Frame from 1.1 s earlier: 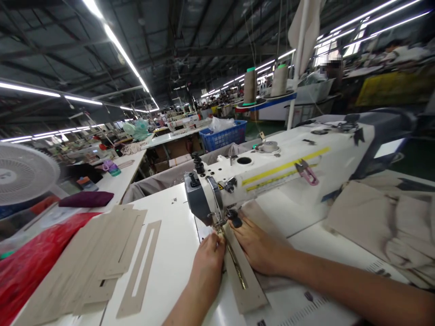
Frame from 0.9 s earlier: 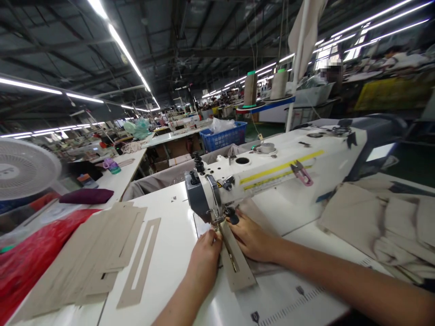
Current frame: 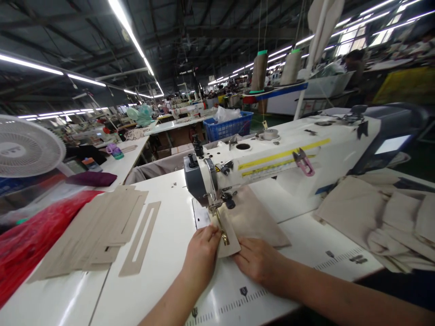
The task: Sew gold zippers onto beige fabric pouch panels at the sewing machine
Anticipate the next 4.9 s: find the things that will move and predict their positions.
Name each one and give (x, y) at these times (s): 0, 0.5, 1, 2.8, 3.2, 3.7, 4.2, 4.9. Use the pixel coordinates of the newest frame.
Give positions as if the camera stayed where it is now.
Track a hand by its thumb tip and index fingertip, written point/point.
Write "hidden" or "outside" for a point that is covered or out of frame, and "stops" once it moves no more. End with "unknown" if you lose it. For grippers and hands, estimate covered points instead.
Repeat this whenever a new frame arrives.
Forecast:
beige fabric pouch panel with gold zipper: (245, 225) (241, 208) (243, 205) (242, 210) (242, 207) (244, 201) stops
left hand: (215, 238)/(224, 232) (210, 224)/(219, 220) (208, 227)/(216, 225) (227, 248)/(228, 245) (219, 238)/(224, 233) (218, 227)/(224, 224) (215, 226)/(220, 227) (216, 219)/(216, 223)
right hand: (234, 259)/(229, 258) (226, 232)/(225, 237) (219, 228)/(221, 223) (228, 213)/(224, 215) (232, 237)/(229, 240) (229, 227)/(224, 228) (225, 221)/(219, 223) (225, 217)/(221, 221)

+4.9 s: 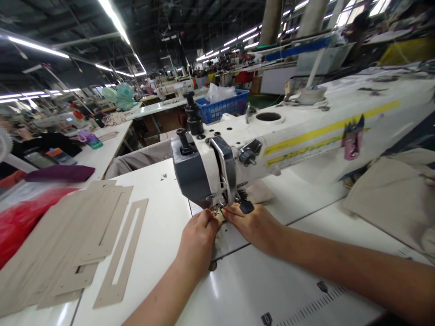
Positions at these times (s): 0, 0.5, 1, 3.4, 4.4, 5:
beige fabric pouch panel with gold zipper: (254, 194) (255, 195) (278, 226) (326, 256) (309, 236) (307, 234)
left hand: (220, 222)/(220, 225) (214, 219)/(217, 222) (261, 277)/(265, 249) (258, 270)/(272, 249) (226, 227)/(230, 233) (225, 230)/(228, 235)
right hand: (231, 217)/(225, 221) (227, 216)/(223, 222) (270, 268)/(264, 269) (329, 242)/(298, 223) (281, 253)/(259, 235) (280, 254)/(262, 242)

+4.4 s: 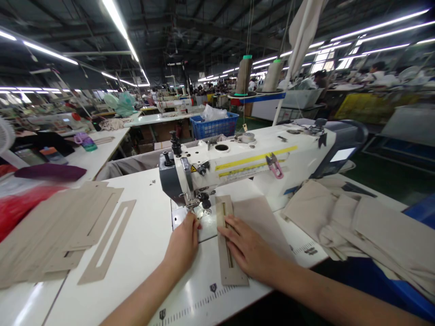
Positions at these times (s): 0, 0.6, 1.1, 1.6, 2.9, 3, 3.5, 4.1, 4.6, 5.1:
beige fabric pouch panel with gold zipper: (251, 231) (251, 230) (254, 239) (266, 237) (242, 227) (240, 228) (237, 225) (238, 226) (248, 226) (248, 223)
pink thread snips: (274, 166) (274, 166) (274, 166) (274, 166) (274, 166) (274, 166) (274, 166) (274, 166) (274, 166) (271, 203)
left hand: (195, 223)/(198, 227) (194, 224)/(196, 228) (207, 237)/(216, 222) (225, 240)/(229, 231) (224, 229)/(229, 229) (224, 230)/(231, 228) (225, 233)/(232, 231) (224, 231)/(232, 228) (222, 228)/(228, 226) (224, 223)/(225, 227)
right hand: (232, 243)/(220, 231) (231, 244)/(221, 236) (242, 320)/(220, 253) unknown

